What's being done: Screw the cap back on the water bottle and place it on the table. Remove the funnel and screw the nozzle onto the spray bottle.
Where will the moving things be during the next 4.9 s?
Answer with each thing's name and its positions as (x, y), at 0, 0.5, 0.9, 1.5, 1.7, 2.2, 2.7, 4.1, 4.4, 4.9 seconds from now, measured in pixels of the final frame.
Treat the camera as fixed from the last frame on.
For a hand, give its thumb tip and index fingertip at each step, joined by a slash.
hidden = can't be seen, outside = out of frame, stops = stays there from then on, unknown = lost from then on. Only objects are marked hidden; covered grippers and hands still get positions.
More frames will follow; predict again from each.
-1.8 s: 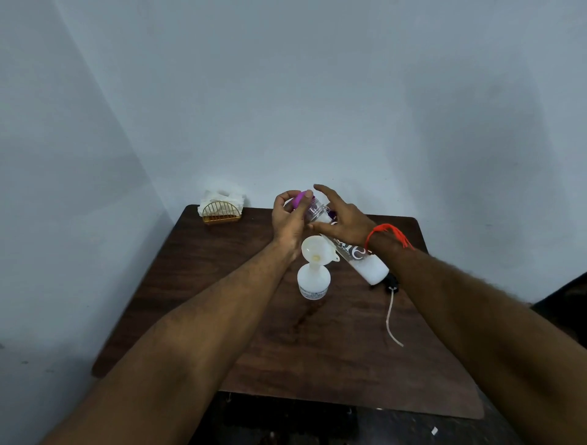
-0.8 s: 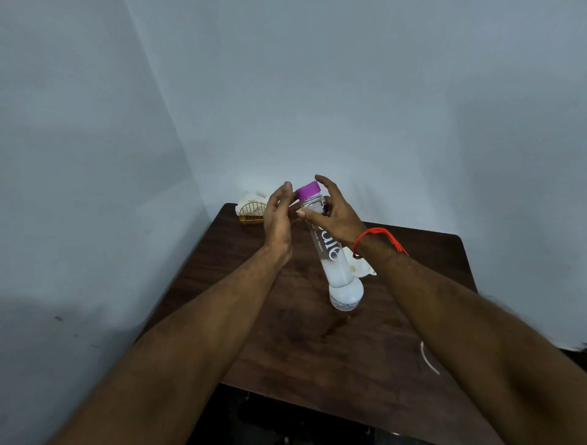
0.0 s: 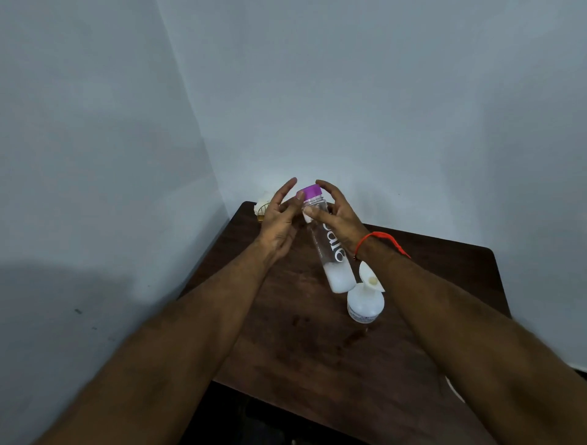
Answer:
clear water bottle: (329, 246) (330, 242) (337, 232) (326, 218) (321, 214) (318, 220) stops
purple bottle cap: (312, 193) (309, 193) (315, 183) (313, 180) (319, 184) (321, 197) stops
white plastic funnel: (371, 277) (371, 277) (371, 277) (371, 277) (371, 277) (371, 277) (371, 277) (381, 265) (381, 267) (393, 246)
left hand: (304, 198)/(300, 184) (308, 179)/(306, 180) (296, 180)/(303, 187) (317, 182)/(309, 170) (303, 192)/(297, 183) (295, 232)/(300, 230) (307, 235)/(311, 232) (376, 285)/(368, 277) stops
right hand: (303, 210)/(314, 184) (301, 210)/(312, 180) (311, 196)/(322, 171) (306, 194)/(311, 177) (310, 202)/(320, 184) (310, 212)/(326, 195) (318, 209)/(339, 184) (393, 252)/(384, 251) (393, 254)/(385, 252) (406, 245)/(399, 246)

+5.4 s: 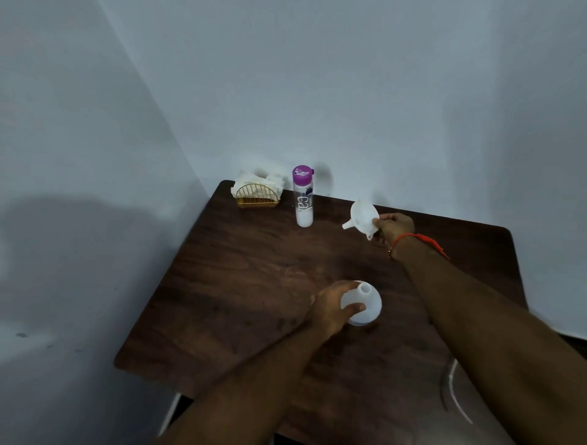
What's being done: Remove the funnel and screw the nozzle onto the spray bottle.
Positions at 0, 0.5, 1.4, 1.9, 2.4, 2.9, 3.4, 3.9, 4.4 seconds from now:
white plastic funnel: (362, 218) (349, 218) (341, 218) stops
black spray nozzle with tube: (452, 314) (452, 314) (452, 314) (458, 316) (433, 307) (425, 307) (446, 230) (440, 220) (441, 234)
right hand: (373, 224)/(378, 222) (355, 222)/(363, 218) (431, 273)/(440, 266) (450, 323)/(470, 315) (443, 301)/(449, 298) (426, 314)/(439, 302) (438, 246)/(449, 235) (429, 243)/(449, 224) (426, 252)/(449, 230)

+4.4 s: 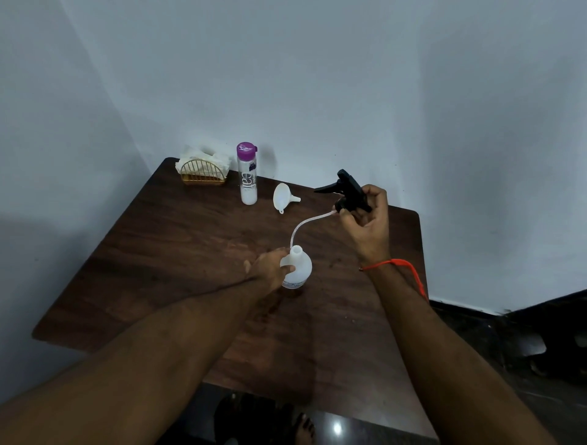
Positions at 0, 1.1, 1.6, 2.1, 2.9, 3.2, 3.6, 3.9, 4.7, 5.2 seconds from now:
black spray nozzle with tube: (349, 191) (307, 231) (299, 236) (296, 232) (294, 234) (296, 231) (300, 237) stops
left hand: (294, 266)/(287, 253) (296, 266)/(290, 252) (293, 266)/(285, 249) (291, 265)/(287, 249) (277, 254)/(283, 234) (300, 238)/(295, 221) (297, 246)/(299, 235) (300, 245)/(304, 237) stops
right hand: (341, 211)/(357, 192) (307, 248)/(309, 228) (296, 253)/(302, 243) (287, 248)/(300, 239) (291, 255)/(291, 249) (292, 256)/(292, 253) (295, 254)/(296, 243) (295, 257)/(300, 253) (295, 253)/(299, 245) (292, 256)/(302, 244)

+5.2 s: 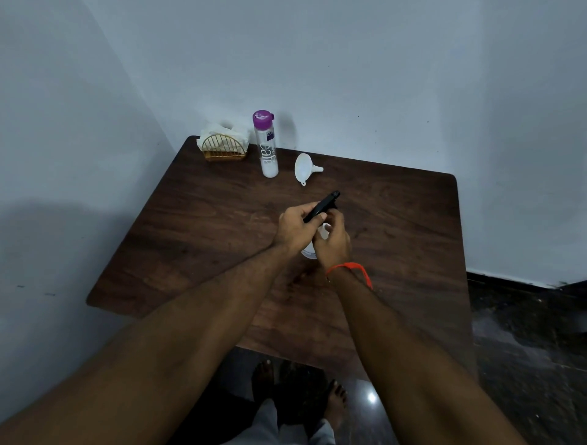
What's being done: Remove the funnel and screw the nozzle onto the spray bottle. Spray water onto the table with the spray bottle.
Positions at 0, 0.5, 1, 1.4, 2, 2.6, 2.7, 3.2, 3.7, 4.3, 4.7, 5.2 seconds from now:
white spray bottle: (314, 245) (313, 246) (313, 247) (311, 249) (350, 293) (405, 333) (404, 334) (418, 340) (437, 338) (442, 343) (441, 345) (428, 333)
black spray nozzle with tube: (323, 206) (322, 207) (322, 207) (320, 211) (353, 239) (380, 271) (382, 273) (386, 280) (414, 263) (407, 276) (402, 282) (396, 269)
left hand: (322, 215)/(324, 205) (322, 216)/(324, 204) (321, 217)/(322, 205) (323, 218)/(319, 207) (319, 257)/(321, 249) (338, 299)/(340, 291) (338, 299)/(339, 291) (346, 312)/(345, 311) (340, 309)/(341, 307) (346, 309)/(346, 309) (342, 312)/(341, 315) (340, 316)/(339, 321)
right hand: (313, 225)/(322, 212) (313, 227)/(318, 215) (317, 219)/(314, 213) (316, 218)/(333, 204) (336, 240)/(334, 241) (359, 279)/(353, 271) (363, 282)/(358, 278) (368, 289)/(366, 292) (398, 267)/(398, 264) (394, 287)/(393, 289) (388, 295)/(390, 301) (384, 277)/(380, 283)

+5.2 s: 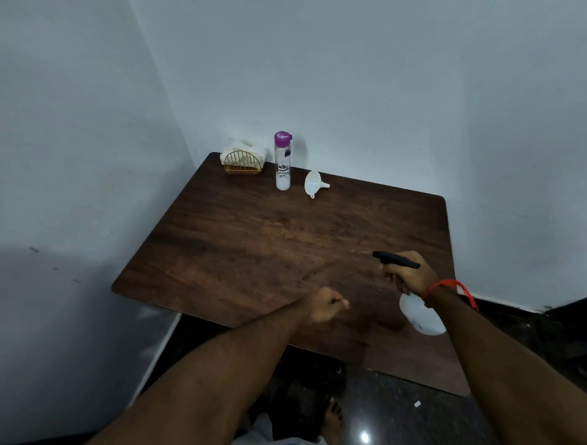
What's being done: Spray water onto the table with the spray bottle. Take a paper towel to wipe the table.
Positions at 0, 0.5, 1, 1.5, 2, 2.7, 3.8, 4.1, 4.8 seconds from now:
white spray bottle: (423, 313) (430, 311) (410, 304) (382, 251) (354, 220) (356, 193) (366, 190) stops
black spray nozzle with tube: (395, 260) (409, 254) (386, 252) (401, 206) (365, 176) (366, 162) (373, 161) stops
left hand: (347, 304)/(344, 311) (346, 301)/(345, 307) (341, 300)/(339, 305) (345, 283)/(346, 286) (345, 226)/(340, 211) (362, 202)/(358, 189) (339, 205)/(338, 199) (310, 209)/(308, 204) (257, 192)/(255, 187)
right hand: (385, 268)/(382, 273) (397, 260)/(392, 262) (373, 261)/(371, 264) (388, 200)/(387, 214) (349, 177)/(357, 188) (359, 172)/(362, 172) (361, 185)/(378, 164) (359, 189)/(376, 172) (258, 179)/(254, 179)

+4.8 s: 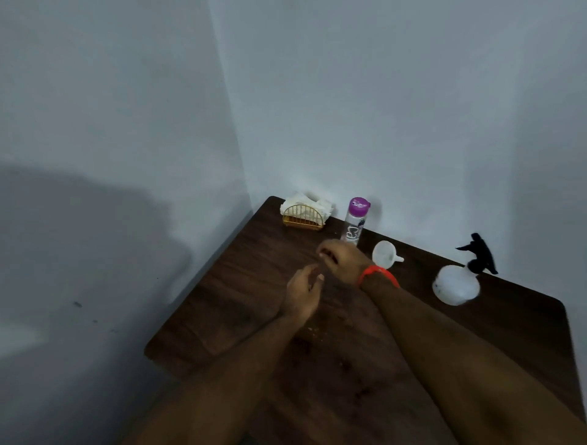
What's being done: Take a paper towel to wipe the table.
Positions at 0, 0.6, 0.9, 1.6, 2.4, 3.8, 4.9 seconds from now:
white paper towel: hidden hidden hidden (299, 197) (279, 207) (287, 260) (277, 279)
white paper towel: hidden hidden hidden hidden hidden (291, 188) (285, 202)
left hand: (320, 273)/(318, 263) (282, 261)/(284, 254) (286, 254)/(288, 249) (293, 264)/(297, 258) (282, 233)/(272, 230) (271, 249)/(264, 247) (264, 264)/(261, 261)
right hand: (323, 256)/(318, 254) (298, 196)/(302, 187) (295, 193)/(297, 192) (309, 167)/(311, 170) (289, 176)/(288, 174) (308, 190)/(305, 184) (295, 193)/(299, 191)

